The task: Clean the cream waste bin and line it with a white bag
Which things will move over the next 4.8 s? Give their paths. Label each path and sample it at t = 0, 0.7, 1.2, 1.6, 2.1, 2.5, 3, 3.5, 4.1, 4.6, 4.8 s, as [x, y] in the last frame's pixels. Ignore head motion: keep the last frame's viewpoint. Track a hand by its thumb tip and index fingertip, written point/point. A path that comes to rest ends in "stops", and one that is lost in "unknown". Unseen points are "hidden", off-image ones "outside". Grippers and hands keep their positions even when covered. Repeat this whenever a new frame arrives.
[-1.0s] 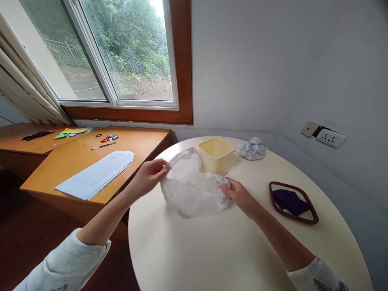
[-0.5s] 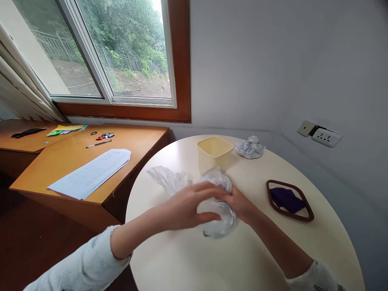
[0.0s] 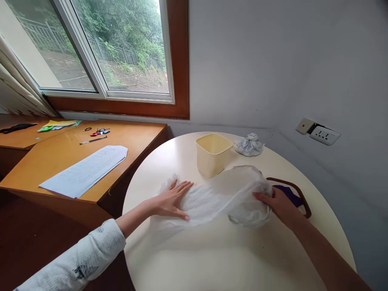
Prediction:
white plastic bag: [215, 200] [221, 200] [209, 197] [219, 183] [268, 117] [250, 124] [218, 132] [214, 125] [212, 128] [205, 134] [203, 134]
left hand: [188, 219]/[195, 184] [187, 202]/[198, 201] [177, 204]/[183, 207] [171, 181]/[172, 182] [221, 137]/[219, 130] [222, 143]/[219, 145] [219, 130]/[216, 130] [213, 135]/[212, 132] [214, 119]/[222, 122] [212, 132]/[211, 127] [193, 137]/[192, 134]
right hand: [254, 192]/[252, 190] [208, 221]/[201, 192] [236, 197]/[228, 198] [254, 194]/[247, 192] [315, 119]/[300, 113] [284, 106]/[272, 112] [223, 127]/[212, 121] [225, 118]/[226, 113] [203, 147]/[209, 117] [212, 140]/[210, 125] [222, 131]/[222, 123]

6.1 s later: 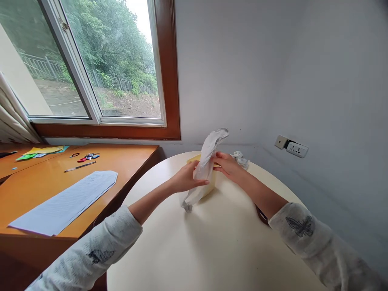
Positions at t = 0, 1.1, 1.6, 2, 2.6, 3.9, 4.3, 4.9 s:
white plastic bag: [205, 166] [204, 167] [200, 178] [202, 180] [206, 204] [209, 220] [212, 222] [212, 222]
cream waste bin: [205, 182] [205, 182] [205, 182] [205, 182] [206, 192] [208, 204] [210, 204] [212, 206]
left hand: [206, 176]/[205, 169] [179, 147]/[184, 152] unknown
right hand: [210, 157]/[210, 155] [229, 159]/[228, 161] [223, 178]/[223, 178] [224, 171]/[226, 165] [215, 208]/[212, 184] [210, 202]/[212, 204] [206, 203]/[209, 200] [210, 204]/[199, 192]

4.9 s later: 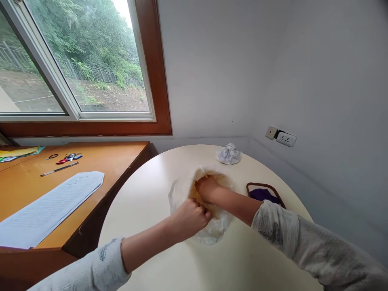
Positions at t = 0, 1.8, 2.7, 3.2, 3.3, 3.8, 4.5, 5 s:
white plastic bag: [206, 217] [210, 216] [202, 209] [204, 208] [204, 207] [203, 203] stops
cream waste bin: [204, 202] [206, 200] [203, 198] [204, 197] [204, 196] [204, 191] stops
brown bin rim ring: [266, 197] [266, 197] [266, 197] [266, 197] [266, 197] [266, 197] [265, 197] [266, 181]
left hand: [199, 214]/[201, 219] [201, 211]/[209, 210] [197, 201]/[193, 161] [203, 210]/[187, 173] unknown
right hand: [203, 199]/[192, 188] [208, 203]/[205, 200] [220, 202]/[228, 162] unknown

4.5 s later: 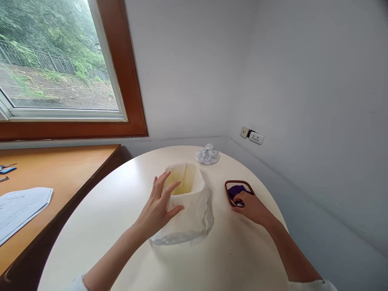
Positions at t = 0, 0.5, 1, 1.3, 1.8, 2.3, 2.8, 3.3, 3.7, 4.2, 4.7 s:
white plastic bag: [185, 210] [185, 210] [185, 210] [185, 210] [185, 210] [171, 217] [170, 218] [171, 222] [176, 229] [173, 231] [174, 221]
cream waste bin: [185, 196] [185, 196] [185, 196] [185, 196] [185, 196] [173, 202] [172, 203] [173, 207] [178, 214] [176, 216] [176, 207]
brown bin rim ring: [241, 195] [240, 180] [183, 157] [168, 167] [150, 171] [160, 173] [180, 172] [196, 163] [194, 163] [184, 169] [191, 162]
left hand: [180, 202]/[180, 184] [159, 181]/[163, 180] [152, 156]/[157, 150] [157, 162]/[159, 153] [135, 162]/[141, 149] [141, 162]/[146, 150] [157, 160]/[166, 155] [169, 176]/[177, 170] [168, 178]/[173, 175] [162, 193]/[148, 199] [165, 180]/[151, 189]
right hand: [234, 205]/[235, 203] [239, 188]/[237, 189] [198, 173]/[191, 172] [188, 182]/[180, 186] [192, 169]/[187, 162] [192, 163]/[182, 164] [198, 160]/[193, 153] [209, 155]/[206, 149] [201, 158]/[196, 155] [200, 160]/[194, 158] [205, 155]/[198, 158]

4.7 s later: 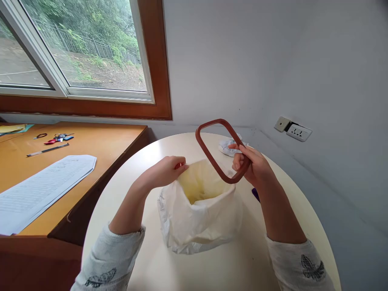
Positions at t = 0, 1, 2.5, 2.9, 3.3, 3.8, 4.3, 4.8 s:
white plastic bag: [200, 214] hidden [210, 212] stops
cream waste bin: [202, 198] hidden [211, 195] stops
brown bin rim ring: [222, 151] [238, 138] [222, 148] [222, 157] [217, 168] [212, 170] [211, 174] [212, 176]
right hand: [240, 145]/[230, 147] [255, 141]/[246, 139] [243, 144]/[233, 144] [241, 146]/[230, 147] [234, 151]/[223, 151] [229, 155]/[222, 152] [229, 162]/[218, 159] [230, 167]/[220, 164]

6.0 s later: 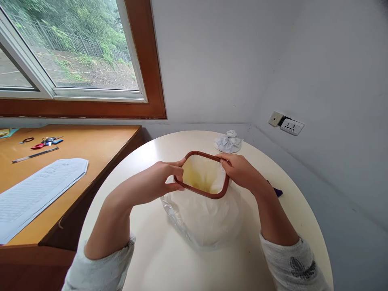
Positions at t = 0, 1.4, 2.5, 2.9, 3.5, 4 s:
white plastic bag: [203, 210] [203, 210] [203, 210] [203, 208] [207, 197] [239, 185]
cream waste bin: [204, 194] [204, 194] [204, 194] [202, 191] [208, 181] [242, 173]
brown bin rim ring: [202, 175] [200, 175] [198, 175] [201, 169] [210, 163] [245, 153]
purple cloth: [273, 191] [273, 191] [273, 191] [273, 191] [272, 200] [279, 215]
left hand: [187, 188]/[186, 191] [191, 189]/[188, 191] [191, 187]/[183, 190] [186, 179]/[185, 162] [200, 176]/[200, 160] [235, 166]/[234, 149]
right hand: [223, 160]/[213, 164] [203, 173]/[205, 148] [195, 182]/[198, 168] [214, 164]/[210, 156] [264, 201]/[259, 205] [269, 232]/[267, 219]

